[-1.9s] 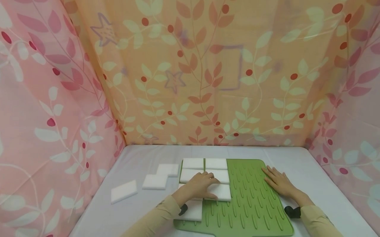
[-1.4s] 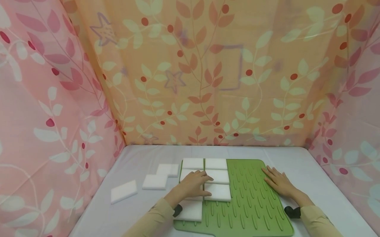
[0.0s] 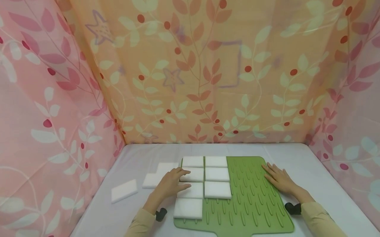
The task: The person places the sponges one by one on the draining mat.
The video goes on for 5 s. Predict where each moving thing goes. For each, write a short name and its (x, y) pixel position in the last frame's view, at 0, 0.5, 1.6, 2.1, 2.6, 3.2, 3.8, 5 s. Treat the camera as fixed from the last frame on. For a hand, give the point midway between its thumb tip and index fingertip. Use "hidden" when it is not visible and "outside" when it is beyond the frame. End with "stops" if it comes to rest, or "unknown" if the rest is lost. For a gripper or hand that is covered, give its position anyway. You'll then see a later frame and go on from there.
white rectangular sponge: (124, 191) (124, 191) (124, 191) (124, 191) (124, 191) (126, 190) (126, 189) (144, 181)
left hand: (189, 180) (178, 180) (157, 184) (147, 187) (137, 190) (127, 191) (125, 191) (142, 183)

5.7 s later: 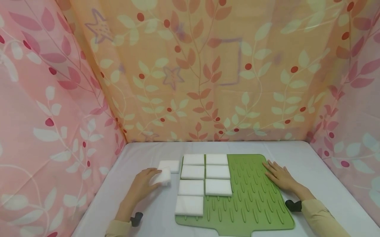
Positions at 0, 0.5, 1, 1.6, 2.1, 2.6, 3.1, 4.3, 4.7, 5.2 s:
white rectangular sponge: (159, 177) (170, 175) (182, 177) (195, 180) (205, 184) (211, 191) (217, 198) (220, 204) stops
left hand: (159, 179) (170, 178) (182, 179) (195, 183) (206, 186) (213, 192) (219, 200) (223, 207) (223, 206) (215, 198)

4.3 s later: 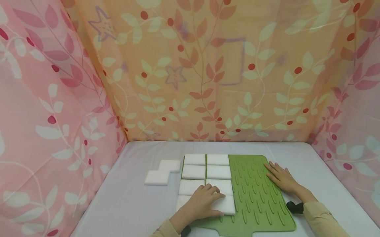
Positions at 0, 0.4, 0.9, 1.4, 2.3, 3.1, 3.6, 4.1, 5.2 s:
left hand: (224, 207) (224, 207) (216, 198) (201, 188) (177, 180) (164, 178) (160, 179) stops

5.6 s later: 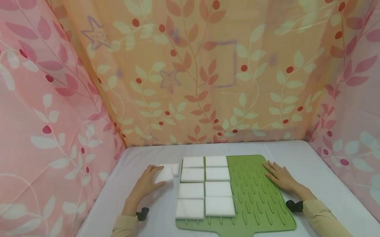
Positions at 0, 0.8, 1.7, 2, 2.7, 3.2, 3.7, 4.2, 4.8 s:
white rectangular sponge: (163, 174) (176, 170) (189, 167) (193, 165) (206, 164) (214, 164) (223, 165) (231, 165) (242, 168)
left hand: (163, 176) (177, 170) (191, 167) (194, 166) (205, 166) (214, 166) (223, 167) (231, 167) (242, 169)

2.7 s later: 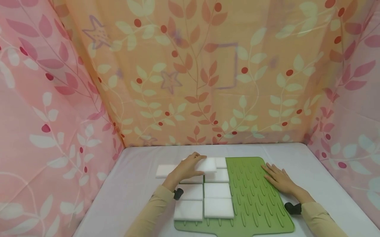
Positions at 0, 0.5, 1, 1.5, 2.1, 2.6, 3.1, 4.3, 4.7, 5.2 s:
white rectangular sponge: (205, 165) (214, 165) (223, 166) (231, 166) (241, 169) (245, 173) (244, 174) stops
left hand: (205, 167) (213, 167) (222, 168) (230, 168) (241, 171) (245, 174) (245, 175) (241, 170) (232, 167) (221, 165)

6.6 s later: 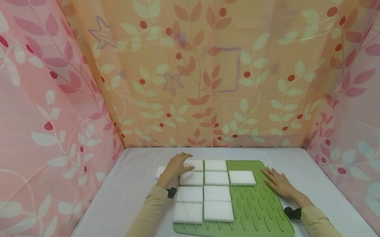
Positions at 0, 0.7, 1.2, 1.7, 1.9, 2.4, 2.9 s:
white rectangular sponge: (161, 172) (161, 172) (161, 172) (169, 173) (168, 173) (168, 170) (172, 167)
left hand: (193, 163) (179, 168) (173, 173) (168, 174) (167, 174) (166, 171) (170, 169)

